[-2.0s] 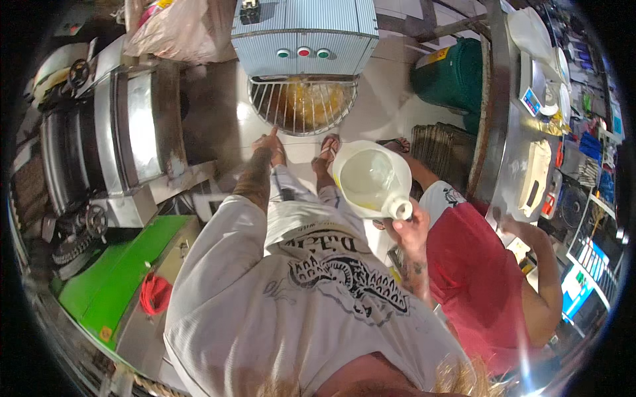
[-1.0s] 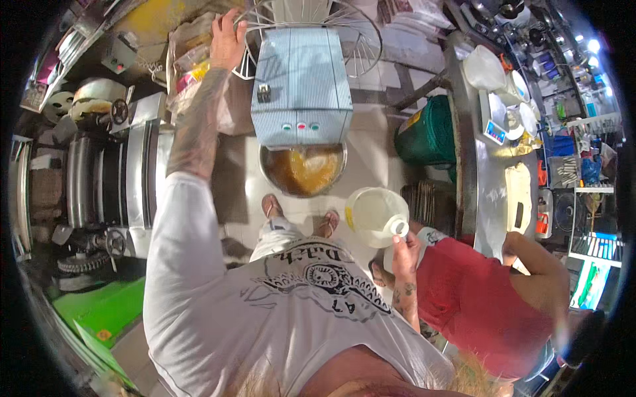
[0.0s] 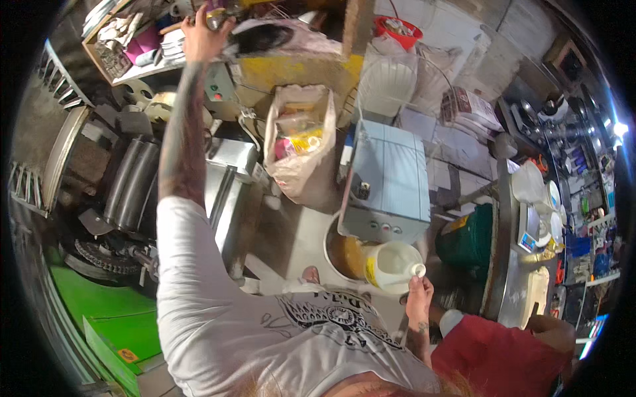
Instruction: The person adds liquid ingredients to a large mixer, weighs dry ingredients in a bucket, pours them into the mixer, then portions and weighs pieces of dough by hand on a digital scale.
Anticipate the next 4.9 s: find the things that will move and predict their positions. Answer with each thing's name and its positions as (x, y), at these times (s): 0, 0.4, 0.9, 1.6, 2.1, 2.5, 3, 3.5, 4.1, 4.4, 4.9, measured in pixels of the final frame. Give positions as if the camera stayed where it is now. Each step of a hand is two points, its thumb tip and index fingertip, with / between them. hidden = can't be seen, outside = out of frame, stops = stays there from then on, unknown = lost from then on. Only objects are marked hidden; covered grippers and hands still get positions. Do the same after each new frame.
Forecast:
white plastic jug with yellow label: (393, 266) (393, 267) (389, 271) (380, 262) (379, 263) (378, 263) (379, 263) (379, 263) (380, 263) (383, 264) (385, 268)
small metal tin can: (216, 17) (165, 58) (338, 267) (351, 258) (351, 259) (352, 260) (352, 261) (352, 262) (353, 263) (354, 262) (335, 245)
left hand: (231, 21)/(204, 4) (202, 79)/(170, 69) (349, 272)/(339, 254) (356, 265)/(350, 249) (357, 268)/(351, 250) (357, 268)/(350, 251) (358, 268)/(351, 252) (356, 270)/(350, 253) (358, 270)/(351, 253) (359, 269)/(352, 252) (337, 252)/(342, 241)
right hand: (415, 277)/(414, 283) (409, 279)/(407, 273) (394, 286)/(396, 283) (379, 274)/(389, 275) (377, 276)/(385, 274) (375, 276)/(383, 273) (376, 276)/(383, 274) (377, 276)/(384, 274) (377, 275)/(384, 273) (383, 276)/(388, 275) (392, 277)/(394, 272)

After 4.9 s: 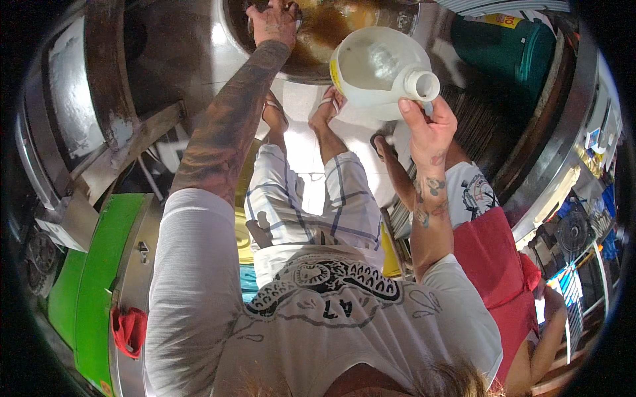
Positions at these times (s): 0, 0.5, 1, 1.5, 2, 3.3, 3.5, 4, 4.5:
white plastic jug with yellow label: (382, 71) (378, 66) (363, 58) (364, 57) (363, 57) (382, 61) (387, 65) (384, 66) (358, 59)
small metal tin can: (278, 14) (306, 34) (308, 41) (311, 42) (312, 42) (319, 34) (312, 30) (277, 11) (311, 36)
left hand: (278, 26)/(286, 5) (309, 52)/(294, 17) (319, 57)/(295, 23) (320, 59)/(300, 26) (322, 58)/(302, 25) (323, 54)/(308, 20) (309, 44)/(300, 15) (294, 26)/(309, 15) (321, 53)/(299, 21)
right hand: (399, 102)/(406, 88) (388, 95)/(394, 89) (357, 90)/(371, 82) (353, 89)/(372, 85) (350, 90)/(372, 84) (395, 93)/(405, 89) (405, 93)/(410, 92) (404, 90)/(405, 90) (353, 86)/(371, 79)

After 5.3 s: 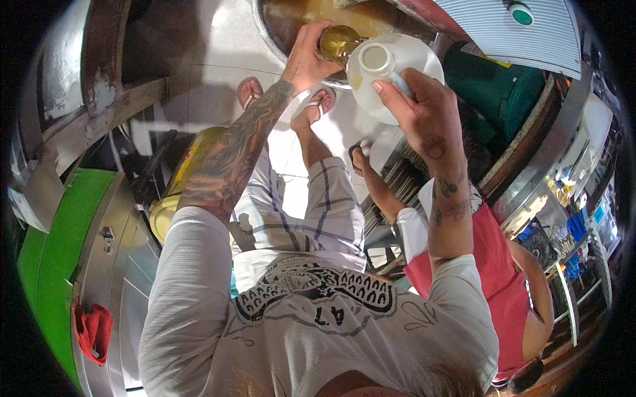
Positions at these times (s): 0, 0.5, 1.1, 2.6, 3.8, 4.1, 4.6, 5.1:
small metal tin can: (339, 44) (338, 43) (338, 44) (329, 22) (341, 36) (344, 37) (348, 36) (331, 28)
left hand: (343, 62)/(333, 26) (344, 62)/(331, 25) (346, 63)/(331, 24) (332, 40)/(322, 5) (347, 55)/(334, 14) (350, 53)/(339, 10) (348, 54)/(341, 11) (338, 49)/(322, 6)
right hand: (381, 88)/(401, 93) (382, 86)/(402, 90) (385, 85)/(402, 89) (410, 93)/(417, 91) (388, 67)/(399, 71) (388, 64)/(398, 64) (394, 65)/(402, 65) (423, 113)/(421, 98)

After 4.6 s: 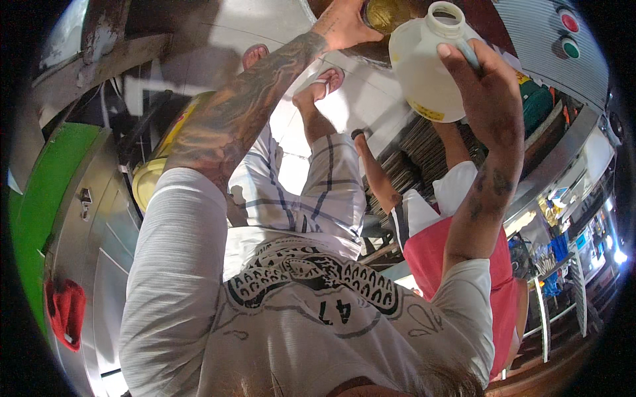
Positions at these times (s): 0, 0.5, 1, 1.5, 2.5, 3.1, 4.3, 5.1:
white plastic jug with yellow label: (434, 66) (428, 69) (429, 89) (525, 258) hidden hidden hidden hidden
small metal tin can: (385, 14) (370, 2) outside (409, 3) hidden hidden hidden hidden
left hand: (380, 32)/outside (372, 24)/outside outside (379, 25)/outside unknown
right hand: (444, 52)/(447, 54) (456, 107)/(453, 92) (434, 143)/(432, 139) (496, 308)/(499, 292) unknown

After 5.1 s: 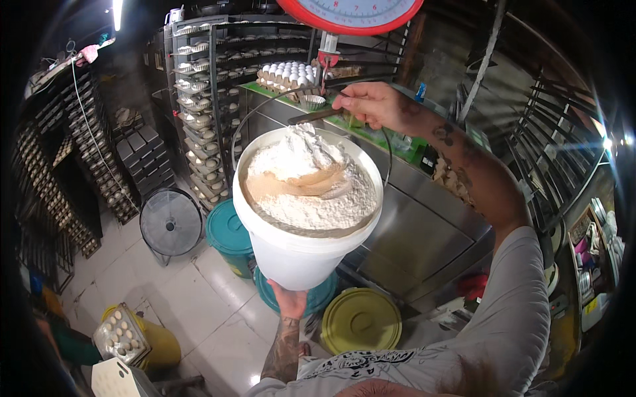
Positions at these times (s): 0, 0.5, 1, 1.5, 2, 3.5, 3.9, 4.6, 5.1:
white flour bucket with wire handle: (305, 206) (326, 210) (396, 275) (414, 345) (392, 354) (412, 358) (414, 360) (404, 356) (393, 351)
left hand: (268, 280)/(286, 263) (276, 271)/(295, 253) (306, 297)/(325, 294) (347, 335)/(348, 345) (350, 330)/(343, 339) (382, 330)/(376, 336) (386, 329)/(380, 335) (373, 327)/(369, 332) (364, 317)/(355, 322)
right hand: (345, 98)/(339, 112) (375, 81)/(369, 97) (440, 283)/(428, 282) (435, 341)/(429, 342) (409, 347)/(404, 350) (416, 358)/(413, 359) (421, 358)/(417, 359) (414, 355)/(412, 355) (422, 356)/(417, 358)

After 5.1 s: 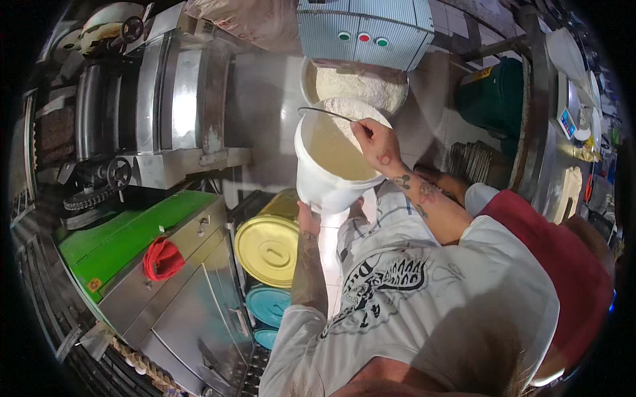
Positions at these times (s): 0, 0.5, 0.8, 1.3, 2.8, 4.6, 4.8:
white flour bucket with wire handle: (341, 156) (299, 158) (294, 154) (291, 158) (291, 158) hidden hidden
left hand: (298, 203)/(307, 202) (291, 296)/(290, 289) (318, 308)/(318, 304) (299, 254)/(300, 250) (327, 42)/(327, 19) outside outside
right hand: (352, 128)/(354, 131) (279, 170)/(285, 172) (288, 170)/(295, 171) outside (422, 113)/(417, 117) (589, 90)/(586, 91) (592, 98)/(591, 96)

